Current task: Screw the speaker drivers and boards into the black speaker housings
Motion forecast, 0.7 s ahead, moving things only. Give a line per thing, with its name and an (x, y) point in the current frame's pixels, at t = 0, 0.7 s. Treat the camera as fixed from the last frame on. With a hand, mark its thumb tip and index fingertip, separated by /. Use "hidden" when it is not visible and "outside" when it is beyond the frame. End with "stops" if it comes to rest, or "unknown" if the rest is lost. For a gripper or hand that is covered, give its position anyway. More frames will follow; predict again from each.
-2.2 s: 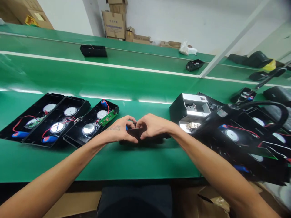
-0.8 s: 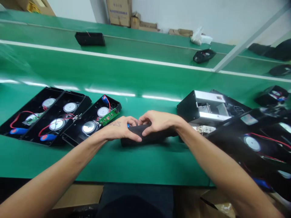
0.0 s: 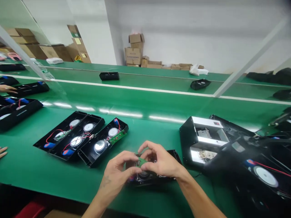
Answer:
green circuit board: (142, 162) (147, 169)

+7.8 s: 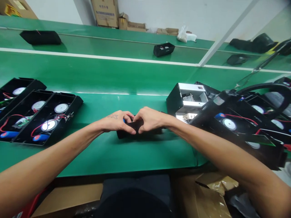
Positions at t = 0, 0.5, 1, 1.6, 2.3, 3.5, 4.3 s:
black speaker housing: (140, 128) (139, 128) (142, 128) (143, 135) (144, 135) (142, 135) (142, 132)
black electric screwdriver: (210, 110) (210, 110) (210, 110) (210, 110) (262, 106) (173, 130) (163, 139)
left hand: (136, 134)/(127, 131) (135, 132)/(128, 130) (136, 135)/(129, 133) (133, 145)/(135, 147) (136, 142)/(136, 143) (138, 142)/(145, 141) (135, 143)/(140, 142)
right hand: (140, 133)/(136, 129) (138, 133)/(137, 129) (138, 135)/(140, 132) (193, 120)/(224, 109) (235, 95)/(246, 94) (144, 131)/(151, 122) (140, 141)/(148, 131)

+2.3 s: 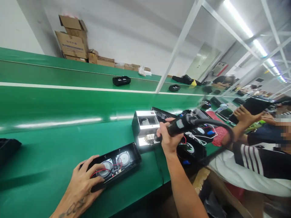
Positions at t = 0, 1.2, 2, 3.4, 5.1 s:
black speaker housing: (110, 168) (100, 170) (103, 166) (99, 174) (75, 100)
black electric screwdriver: (175, 128) (117, 162) (112, 173) (148, 154) hidden
left hand: (100, 180)/(101, 182) (102, 180)/(110, 176) (99, 182)/(104, 179) (116, 178)/(115, 181) (90, 112)/(84, 101)
right hand: (162, 123)/(167, 121) (94, 170)/(100, 159) (89, 183)/(99, 169) (128, 158)/(131, 150) unknown

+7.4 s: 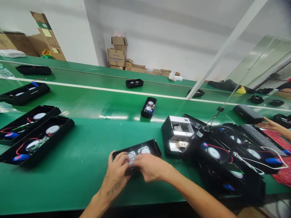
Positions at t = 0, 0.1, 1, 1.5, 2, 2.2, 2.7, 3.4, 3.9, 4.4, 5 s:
black speaker housing: (136, 156) (137, 156) (137, 151) (140, 150) (137, 155) (137, 157) (141, 157) stops
green circuit board: hidden hidden hidden hidden hidden (131, 159) (131, 159) (137, 159) (138, 158) (140, 155) (136, 155)
left hand: (128, 168)/(130, 168) (129, 168)/(131, 168) (130, 160)/(124, 155) (130, 164)/(125, 157) (128, 171)/(127, 163) (128, 174)/(129, 164) (125, 161)/(128, 166) (137, 162)/(140, 161) (139, 160)/(140, 161) (137, 157)/(135, 158) (132, 159)/(131, 152)
right hand: (142, 171)/(136, 172) (142, 170)/(136, 172) (135, 160)/(132, 155) (135, 155)/(132, 157) (137, 165)/(133, 168) (135, 160)/(130, 162) (132, 158)/(127, 160) (140, 163)/(140, 165) (141, 161)/(142, 163) unknown

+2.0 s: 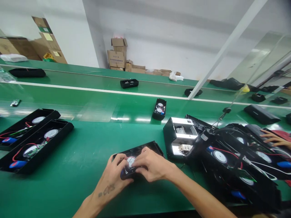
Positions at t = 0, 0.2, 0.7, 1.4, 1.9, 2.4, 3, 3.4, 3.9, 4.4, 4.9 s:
green circuit board: hidden (132, 164) (132, 165) (140, 166) (141, 164) (143, 161) (138, 161) (143, 159) hidden hidden hidden
left hand: (128, 177)/(128, 169) (129, 180)/(130, 170) (125, 167)/(128, 172) (138, 168)/(141, 167) (140, 166)/(141, 167) (138, 163)/(136, 163) (133, 165)/(131, 157) (132, 172)/(128, 157) (128, 177)/(131, 172) (132, 177)/(134, 176) (134, 169)/(126, 167)
right hand: (137, 171)/(134, 174) (136, 166)/(130, 168) (132, 164)/(127, 166) (141, 169)/(141, 171) (142, 167)/(143, 169) unknown

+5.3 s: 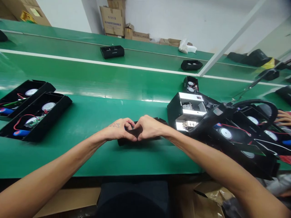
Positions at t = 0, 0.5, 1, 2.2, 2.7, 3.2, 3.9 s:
black speaker housing: (142, 131) (146, 135) (145, 144) (149, 140) (146, 137) (146, 143) (149, 142)
black electric screwdriver: (209, 121) (209, 121) (214, 131) hidden (166, 144) (201, 143) (238, 125)
left hand: (136, 140)/(128, 136) (134, 147)/(131, 145) (130, 148)/(131, 150) (144, 149)/(147, 149) (142, 148)/(147, 147) (138, 149)/(141, 148) (150, 155)/(149, 149)
right hand: (139, 140)/(138, 137) (162, 134)/(158, 122) (200, 126)/(202, 126) unknown

